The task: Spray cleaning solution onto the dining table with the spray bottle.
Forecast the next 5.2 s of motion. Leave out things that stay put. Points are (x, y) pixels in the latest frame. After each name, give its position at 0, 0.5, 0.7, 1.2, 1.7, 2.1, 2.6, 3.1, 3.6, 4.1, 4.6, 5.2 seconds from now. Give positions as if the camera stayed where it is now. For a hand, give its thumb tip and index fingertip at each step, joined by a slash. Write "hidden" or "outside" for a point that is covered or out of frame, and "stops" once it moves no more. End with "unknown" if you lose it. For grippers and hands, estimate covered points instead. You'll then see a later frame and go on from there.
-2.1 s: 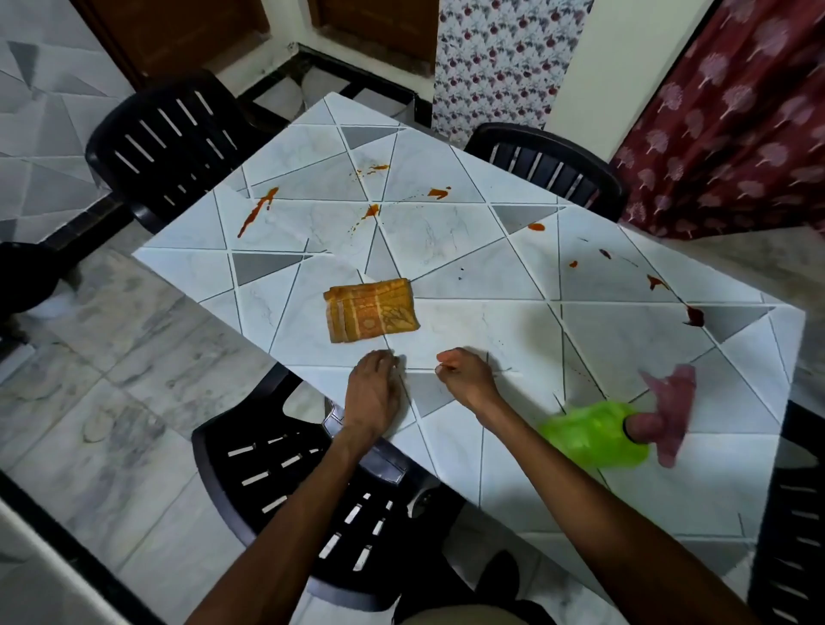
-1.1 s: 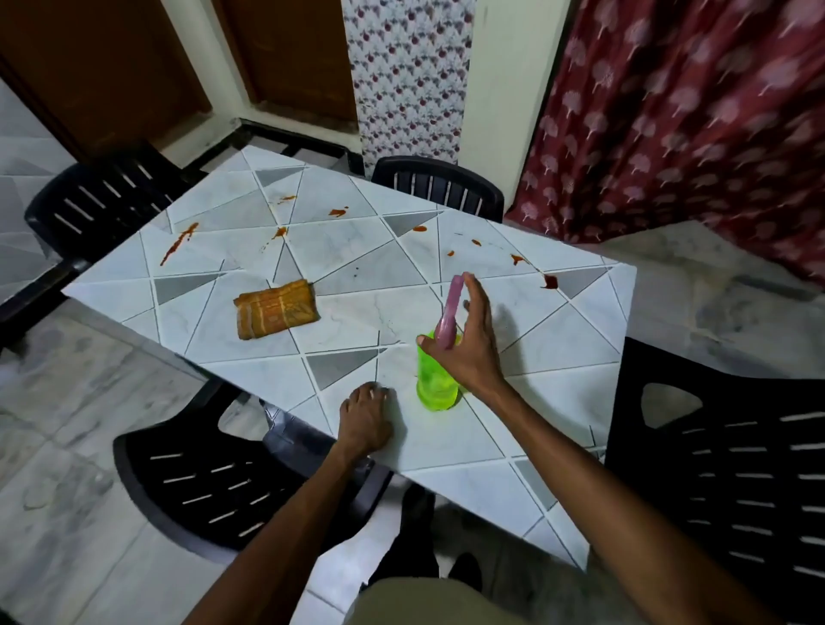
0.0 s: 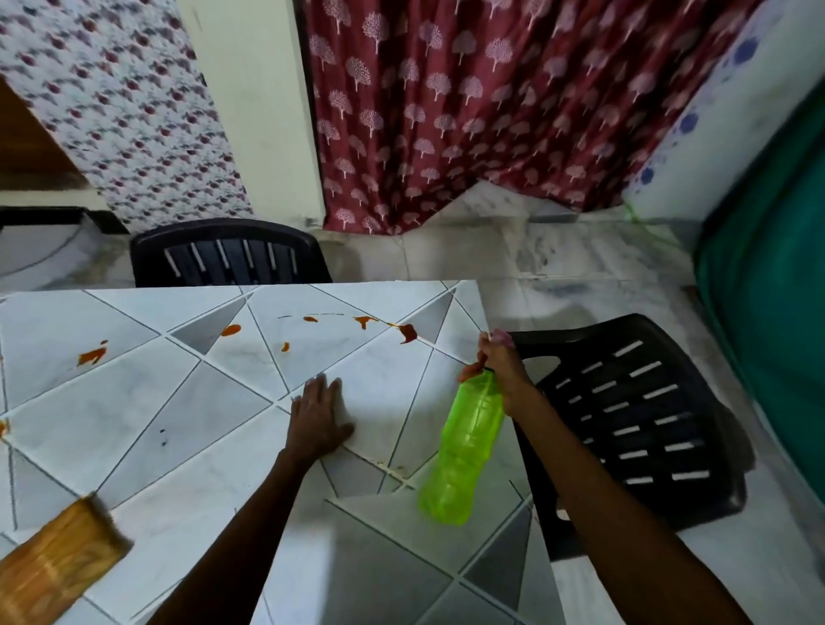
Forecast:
green spray bottle with pink nozzle: (469, 432) (371, 428) (322, 440) (272, 517) (381, 542) (506, 553) (560, 601) (401, 621) outside outside outside outside
left hand: (355, 426)/(335, 379) (289, 441)/(256, 398) (256, 450)/(212, 410) (216, 490)/(155, 458) (274, 491)/(219, 454) (388, 500)/(346, 454) (388, 544)/(330, 507) (248, 606)/(182, 574) outside/(146, 612) outside outside outside
right hand: (479, 342)/(486, 344) (354, 330)/(356, 333) (282, 339)/(288, 339) (166, 441)/(190, 417) (310, 446)/(316, 426) (470, 440)/(474, 423) (495, 496)/(489, 469) (322, 522)/(328, 490) outside outside outside/(426, 594) outside

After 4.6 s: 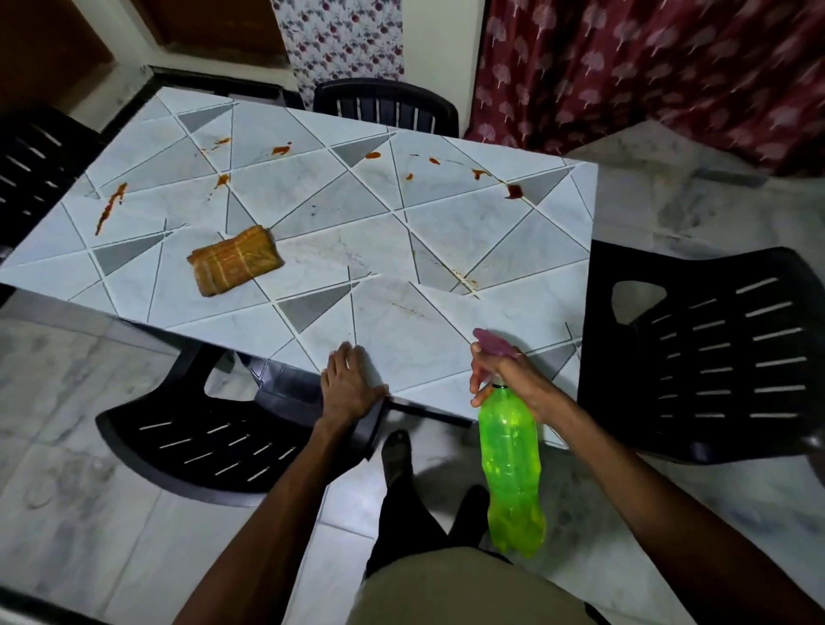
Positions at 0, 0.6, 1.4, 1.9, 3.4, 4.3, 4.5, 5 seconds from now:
green spray bottle with pink nozzle: (509, 451) (517, 467) (545, 439) (602, 509) (680, 592) (360, 276) (291, 237) (176, 174)
left hand: (388, 391)/(357, 350) (364, 397)/(332, 360) (442, 388)/(412, 328) (452, 422)/(432, 347) (500, 431)/(493, 359) (304, 300)/(284, 288) (243, 282)/(214, 262) (165, 266)/(142, 251)
right hand: (467, 355)/(466, 336) (427, 405)/(427, 411) (516, 335)/(516, 330) (534, 434)/(519, 401) (633, 503)/(603, 450) (304, 229)/(292, 187) (222, 186)/(214, 156) (80, 114)/(88, 100)

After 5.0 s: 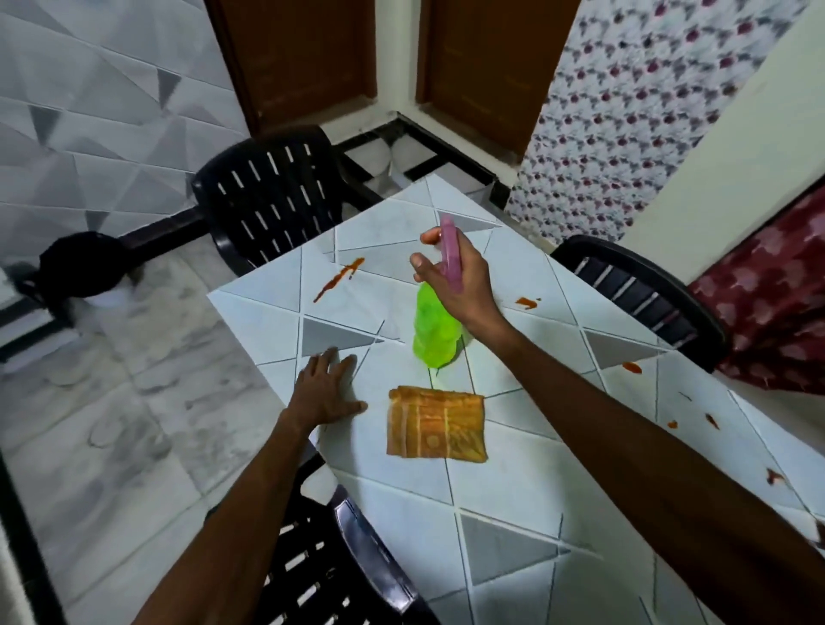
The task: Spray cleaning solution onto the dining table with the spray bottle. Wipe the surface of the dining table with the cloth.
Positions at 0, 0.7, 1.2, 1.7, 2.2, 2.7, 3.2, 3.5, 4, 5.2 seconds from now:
green spray bottle with pink nozzle: (438, 313) (401, 253) (398, 260) (398, 260) (398, 260) (398, 260) hidden hidden hidden hidden
folded orange patterned cloth: (436, 424) (436, 424) (437, 427) (514, 472) outside outside outside outside outside outside
left hand: (370, 403)/(349, 355) (371, 405)/(352, 354) (407, 403)/(393, 383) (485, 457)/(466, 446) outside outside outside outside/(824, 476) (793, 508)/(768, 455) (777, 489)/(760, 454)
right hand: (414, 257)/(428, 242) (375, 231)/(406, 196) (461, 422)/(496, 392) (527, 476)/(526, 453) outside outside outside outside outside outside

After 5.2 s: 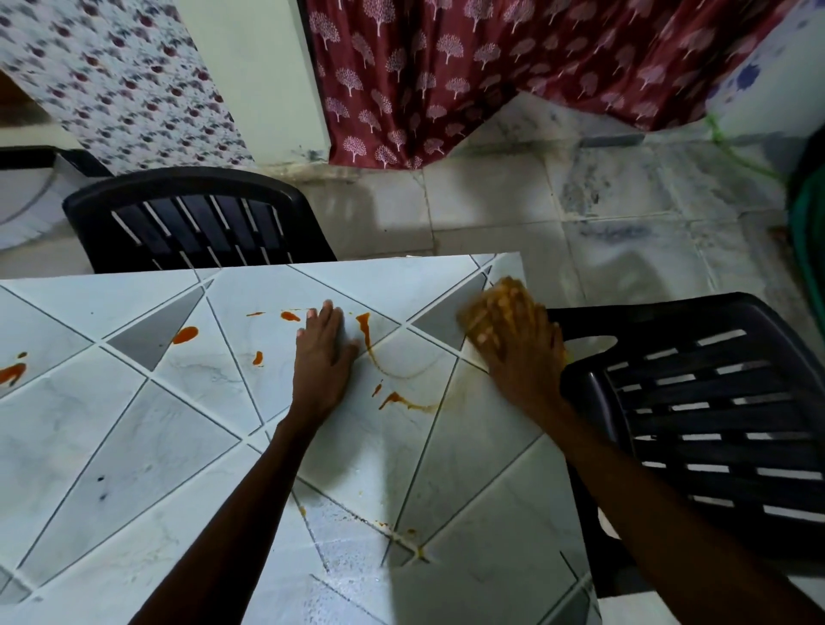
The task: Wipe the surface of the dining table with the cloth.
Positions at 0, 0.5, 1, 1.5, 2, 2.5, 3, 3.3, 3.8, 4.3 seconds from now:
folded orange patterned cloth: (507, 325) (515, 337) (516, 341) (514, 393) (523, 485) (491, 353) (410, 405) (438, 297) (445, 340) (362, 397)
left hand: (355, 335)/(337, 307) (369, 394)/(347, 358) (362, 391)/(344, 354) (366, 392)/(347, 356) (380, 382)/(354, 358) (377, 380)/(346, 349) (302, 388)/(307, 365) (296, 410)/(309, 371) (286, 415)/(297, 385) (228, 428)/(218, 400)
right hand: (485, 334)/(502, 297) (490, 346)/(513, 306) (493, 344)/(515, 309) (497, 400)/(513, 359) (496, 507)/(505, 457) (465, 374)/(475, 339) (390, 434)/(387, 388) (411, 298)/(434, 262) (418, 352)/(436, 314) (346, 430)/(343, 382)

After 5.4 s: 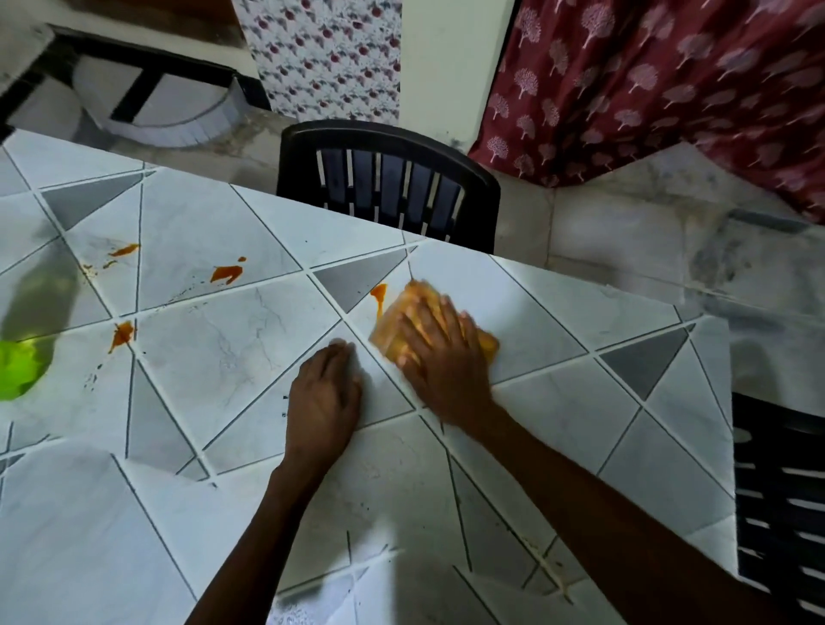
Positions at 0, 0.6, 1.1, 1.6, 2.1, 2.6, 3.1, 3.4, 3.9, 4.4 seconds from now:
folded orange patterned cloth: (429, 330) (392, 323) (380, 292) (428, 285) (426, 267) (388, 294) (358, 356) (282, 359) (373, 353) (465, 378)
left hand: (360, 375)/(350, 349) (312, 370)/(312, 344) (302, 395)/(304, 353) (303, 381)/(307, 353) (285, 382)/(283, 353) (250, 401)/(237, 367) (217, 430)/(197, 395) (212, 444)/(200, 400) (317, 469)/(297, 427) (386, 452)/(372, 414)
right hand: (407, 353)/(408, 314) (375, 350)/(368, 310) (359, 311)/(364, 272) (401, 296)/(416, 261) (395, 279)/(414, 245) (370, 323)/(370, 286) (348, 385)/(336, 346) (267, 390)/(258, 351) (350, 378)/(352, 337) (438, 399)/(448, 360)

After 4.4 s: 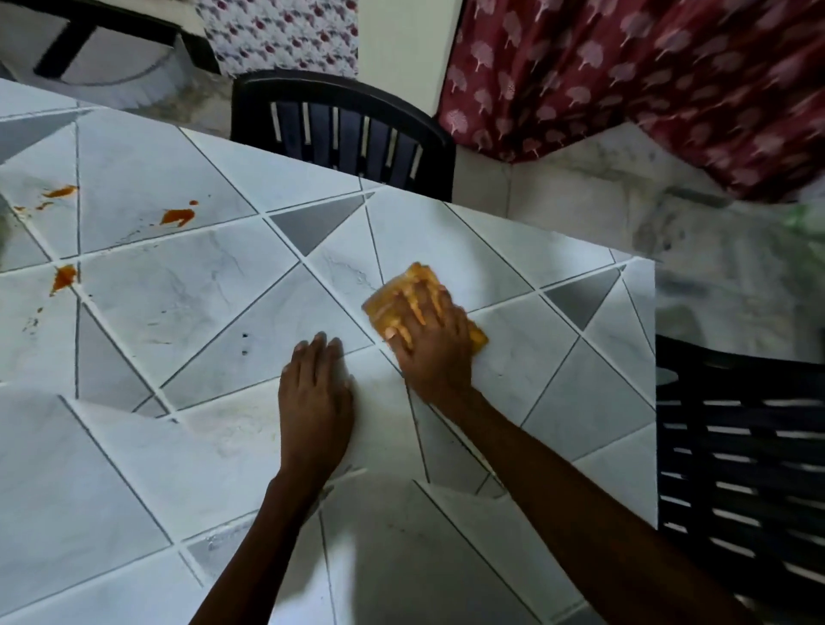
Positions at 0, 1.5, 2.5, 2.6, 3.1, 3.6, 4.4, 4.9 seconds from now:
folded orange patterned cloth: (419, 313) (644, 378) (646, 471) (648, 504) (636, 468) (600, 432) (566, 585) (487, 540)
left hand: (345, 380)/(331, 348) (567, 451)/(552, 396) (572, 458)/(550, 401) (572, 457)/(549, 399) (559, 456)/(550, 402) (516, 544)/(494, 490) (446, 589)/(420, 531) (396, 553)/(367, 506)
right hand: (394, 333)/(403, 298) (619, 373)/(642, 353) (627, 482)/(647, 451) (626, 519)/(647, 485) (616, 490)/(625, 451) (572, 444)/(581, 406) outside/(533, 571) (465, 582)/(451, 529)

